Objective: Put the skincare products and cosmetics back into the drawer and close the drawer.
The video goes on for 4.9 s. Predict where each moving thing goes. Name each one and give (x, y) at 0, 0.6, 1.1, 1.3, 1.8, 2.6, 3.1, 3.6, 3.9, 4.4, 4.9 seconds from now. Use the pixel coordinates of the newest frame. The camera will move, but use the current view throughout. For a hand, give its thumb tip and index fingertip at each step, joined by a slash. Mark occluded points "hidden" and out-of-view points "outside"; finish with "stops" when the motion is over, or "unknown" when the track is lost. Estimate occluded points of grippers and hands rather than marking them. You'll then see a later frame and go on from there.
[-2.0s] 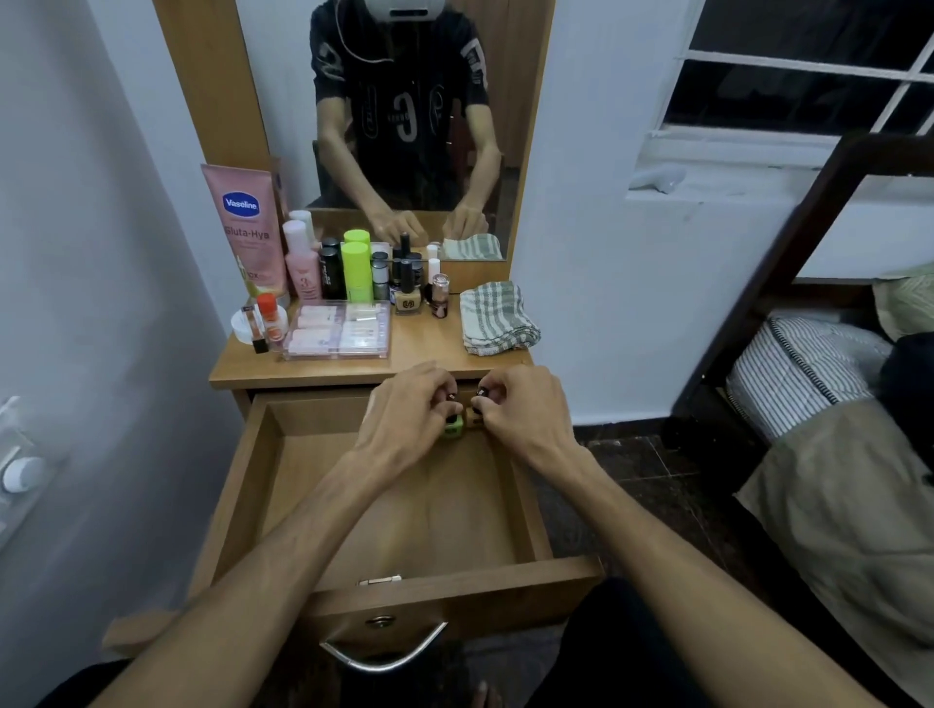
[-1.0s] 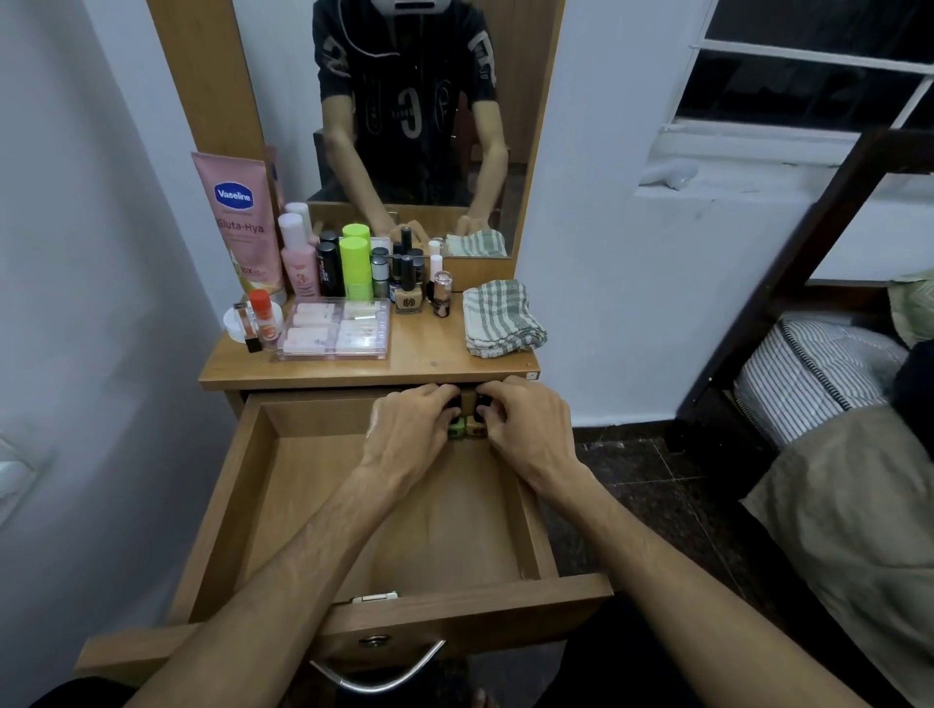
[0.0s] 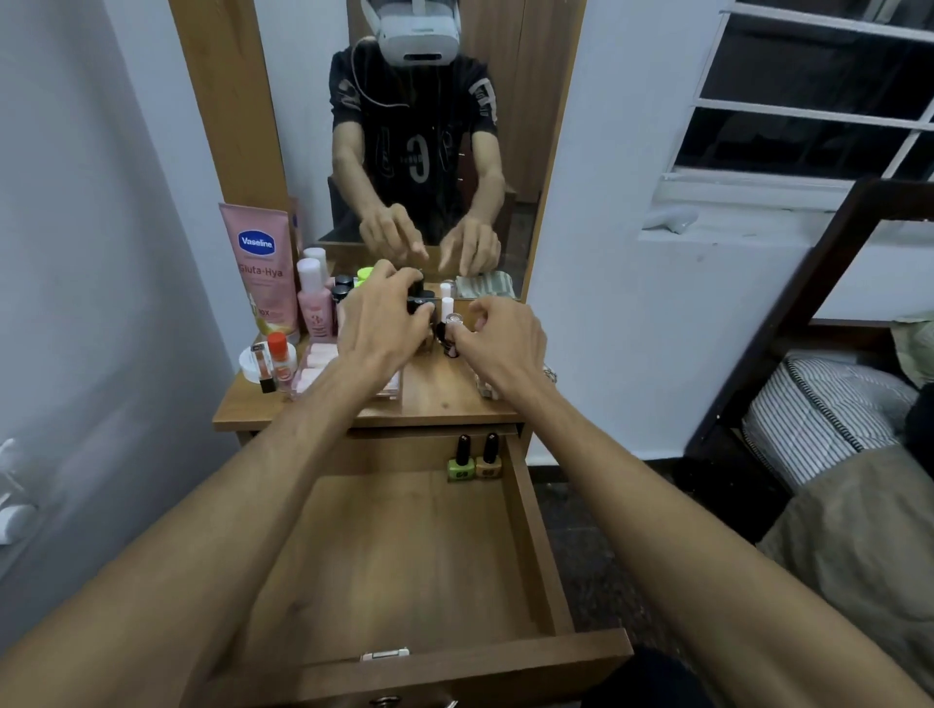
square beige nail polish with black cap: (422, 307) (434, 345) (473, 458) (486, 461) (489, 458) (487, 468) stops
dark nail polish with rose-gold cap: (452, 336) (465, 348) (496, 463) (497, 485) stops
left hand: (425, 299)/(416, 276) (432, 312)/(422, 309) (483, 419)/(481, 414) (490, 444)/(492, 438) (495, 456)/(501, 447) (494, 463)/(494, 433) (465, 495)/(465, 487) (465, 486)/(462, 487) (463, 457)/(462, 460) (422, 314)/(418, 309) (433, 310)/(423, 299)
right hand: (455, 317)/(465, 316) (462, 338)/(464, 340) (490, 450)/(503, 451) (500, 482)/(500, 482) (491, 494)/(484, 476) (498, 473)/(503, 461) (500, 482)/(504, 463) (503, 480)/(505, 462) (496, 438)/(503, 439) (453, 305)/(449, 285) (462, 317)/(453, 308)

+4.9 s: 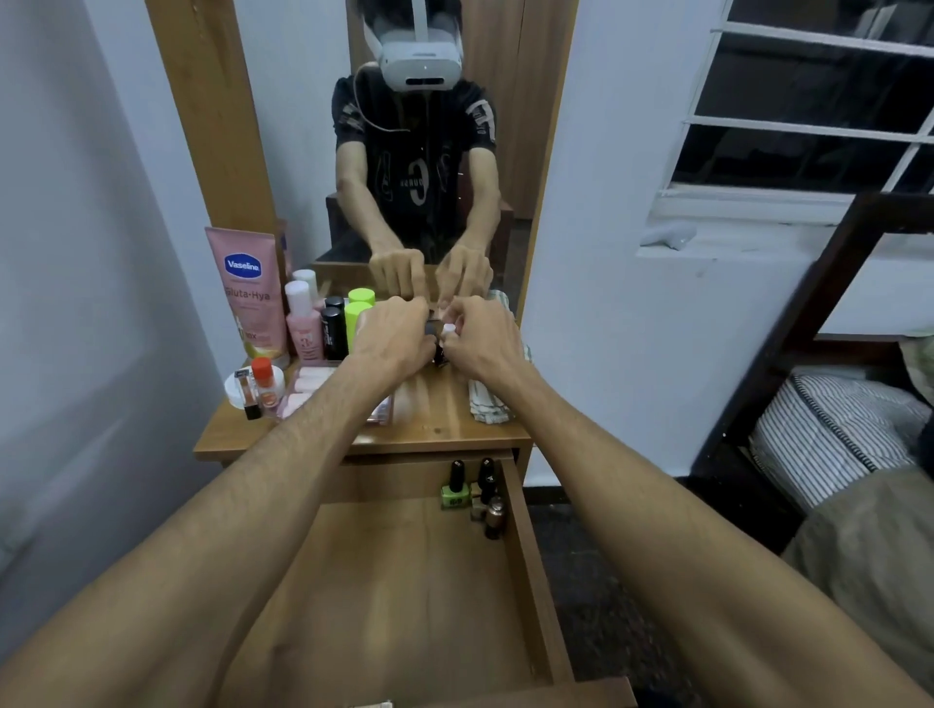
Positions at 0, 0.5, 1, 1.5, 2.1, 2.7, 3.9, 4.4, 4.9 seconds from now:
small brown bottle with grey cap: (432, 331) (445, 334) (452, 461) (449, 494) (452, 501) (445, 514) (462, 505) stops
dark nail polish with white cap: (447, 339) (479, 353) (488, 481) (475, 508) stops
small clear bottle with grey cap: (384, 339) (384, 339) (384, 339) (384, 339) (384, 339) (384, 339) hidden (422, 350) (450, 380)
small dark bottle with white label: (402, 344) (402, 344) (402, 344) (402, 344) (402, 344) (402, 344) (405, 345) (443, 353) (485, 407)
left hand: (425, 331)/(415, 320) (455, 329)/(430, 330) (464, 461)/(444, 457) (462, 496)/(454, 484) (468, 500)/(458, 484) (446, 528)/(455, 523) (387, 332)/(380, 329) (421, 338)/(410, 323) (465, 379)/(442, 370)
right hand: (454, 338)/(445, 329) (482, 342)/(482, 341) (485, 469)/(486, 468) (479, 496)/(475, 493) (478, 496)/(478, 491) (478, 495)/(479, 495) (412, 332)/(402, 322) (454, 334)/(452, 335) (506, 383)/(495, 386)

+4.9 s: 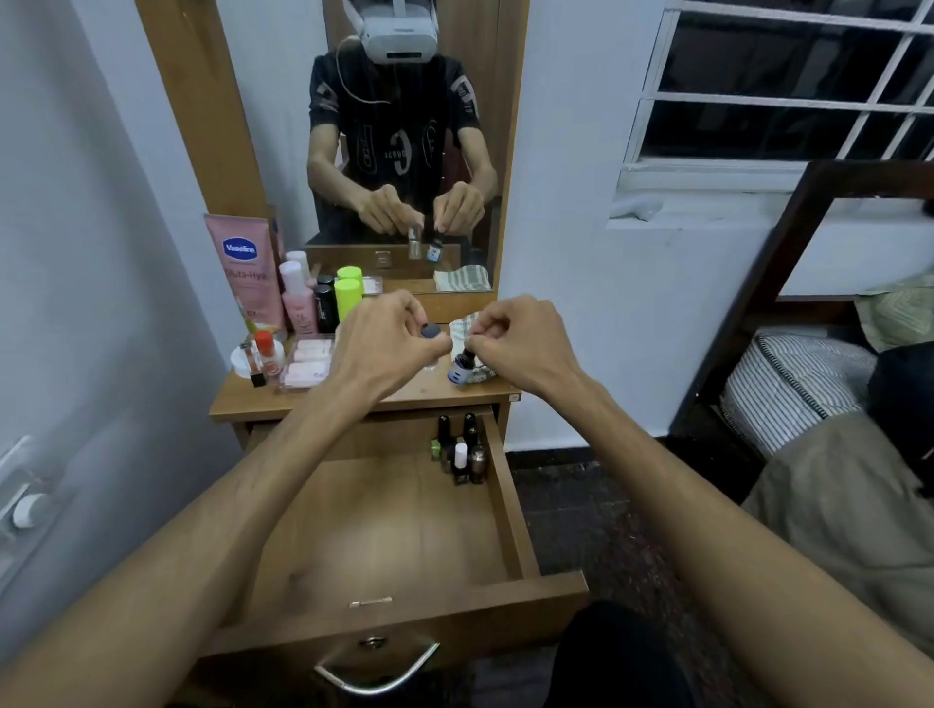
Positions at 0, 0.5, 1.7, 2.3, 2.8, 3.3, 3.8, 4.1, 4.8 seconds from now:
small clear bottle with grey cap: (430, 342) (453, 478) stops
small dark bottle with white label: (463, 365) (481, 478) stops
slim lipstick with black base: (254, 363) (254, 363) (254, 363) (251, 360) (248, 357) (266, 377) (451, 492) (467, 491) (471, 487)
pink lip balm with orange cap: (269, 353) (269, 353) (269, 353) (263, 353) (258, 352) (306, 372) (468, 480) (479, 482) (484, 487)
left hand: (443, 340)/(422, 333) (464, 468)/(445, 461) (429, 458)/(418, 458) (253, 333)/(254, 325) (256, 351)/(254, 331) (279, 381)/(271, 369) (447, 491)/(456, 477) (468, 494)/(470, 481) (473, 486)/(480, 465)
right hand: (479, 342)/(470, 345) (492, 462)/(486, 465) (469, 439)/(458, 433) (342, 337)/(330, 330) (264, 351)/(260, 323) (314, 359)/(320, 353) (470, 468)/(475, 462) (476, 478)/(482, 473) (484, 492)/(483, 465)

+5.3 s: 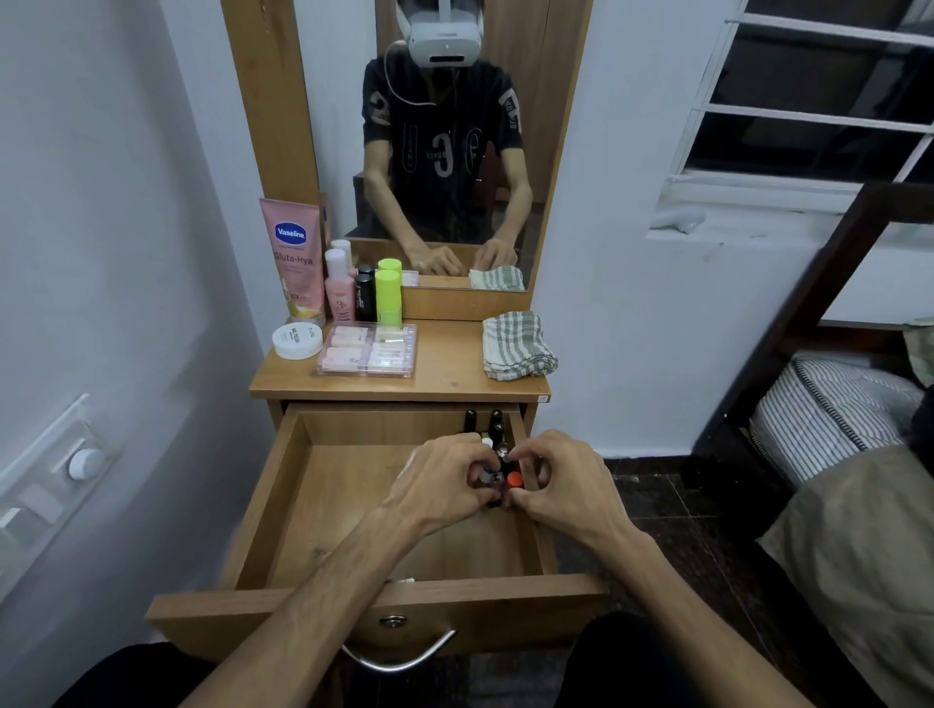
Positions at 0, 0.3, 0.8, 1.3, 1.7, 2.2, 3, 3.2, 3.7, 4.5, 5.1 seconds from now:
pink lip balm with orange cap: (512, 485) (510, 485) (507, 481) (473, 512) (473, 512) (473, 512) hidden hidden hidden (492, 477) (492, 486)
left hand: (502, 491)/(499, 469) (500, 488)/(500, 471) (489, 478)/(502, 470) (464, 435)/(466, 435) (353, 340)/(361, 327) (463, 500)/(460, 505) (468, 462)/(482, 453) (459, 456)/(472, 449) (472, 477)/(482, 468) (489, 484)/(493, 472) (493, 486)/(492, 470)
right hand: (506, 489)/(508, 459) (503, 490)/(502, 468) (508, 487)/(500, 466) (498, 442)/(491, 438) (437, 322)/(425, 322) (492, 480)/(494, 480) (490, 515)/(500, 513) (497, 525)/(506, 520) (522, 527)/(513, 513) (502, 482)/(501, 467) (505, 490)/(500, 470)

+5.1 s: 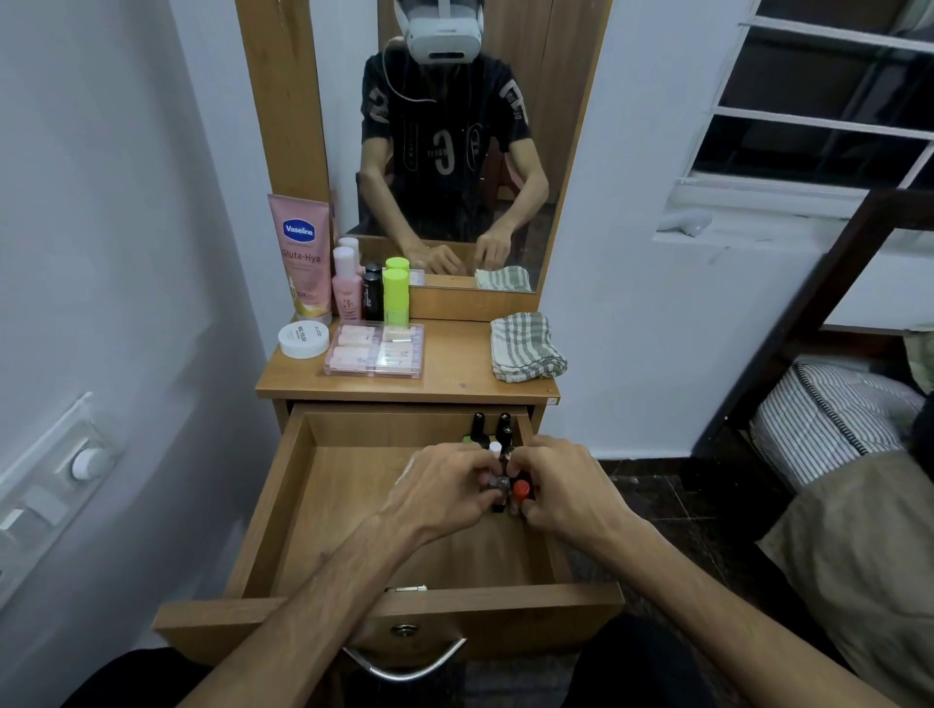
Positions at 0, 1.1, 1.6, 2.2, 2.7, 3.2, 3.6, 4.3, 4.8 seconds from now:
pink lip balm with orange cap: (520, 495) (518, 491) (522, 487) (490, 451) (530, 489) (523, 486) (522, 482) (518, 490) (518, 490)
left hand: (503, 489)/(502, 473) (497, 491)/(498, 475) (511, 507)/(508, 488) (499, 451)/(495, 448) (491, 501)/(505, 468) (511, 486)/(511, 470) (517, 488)/(517, 457) (368, 365)/(376, 357) (375, 298)/(377, 279)
right hand: (515, 493)/(509, 473) (512, 492)/(507, 470) (514, 496)/(525, 487) (520, 465)/(519, 458) (525, 460)/(519, 457) (519, 483)/(515, 473) (520, 489)/(512, 460) (449, 370)/(438, 371) (389, 286)/(389, 258)

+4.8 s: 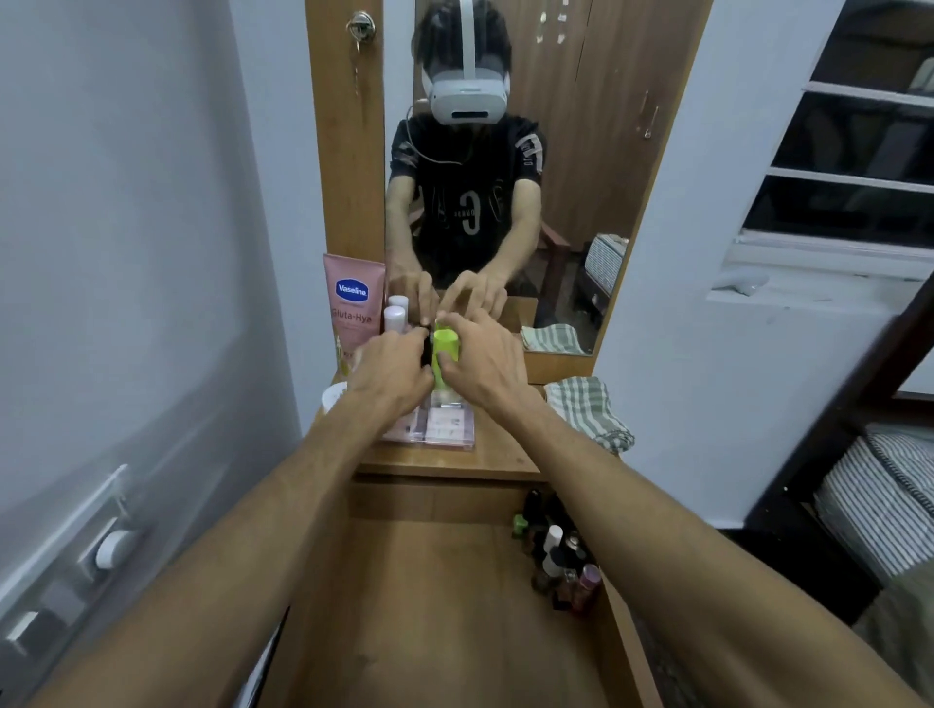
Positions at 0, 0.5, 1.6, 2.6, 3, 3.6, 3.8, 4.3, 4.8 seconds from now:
black cylindrical bottle: (426, 350) (448, 364) (510, 418) (575, 644) (579, 627) (563, 628) stops
neon green bottle: (444, 356) (471, 362) (571, 392) (615, 644) (616, 656) (597, 621) (597, 618) (599, 624) (593, 625)
left hand: (427, 361)/(428, 340) (445, 352)/(445, 332) (517, 397)/(510, 394) (583, 626)/(582, 600) (587, 611)/(584, 590) (571, 611)/(569, 590) (570, 610)/(569, 587) (572, 619)/(571, 583) (423, 452)/(420, 435)
right hand: (440, 348)/(442, 318) (466, 354)/(476, 327) (570, 376)/(577, 359) (601, 625)/(594, 589) (603, 640)/(600, 611) (582, 612)/(579, 577) (582, 611)/(575, 572) (586, 615)/(579, 548) (489, 445)/(483, 440)

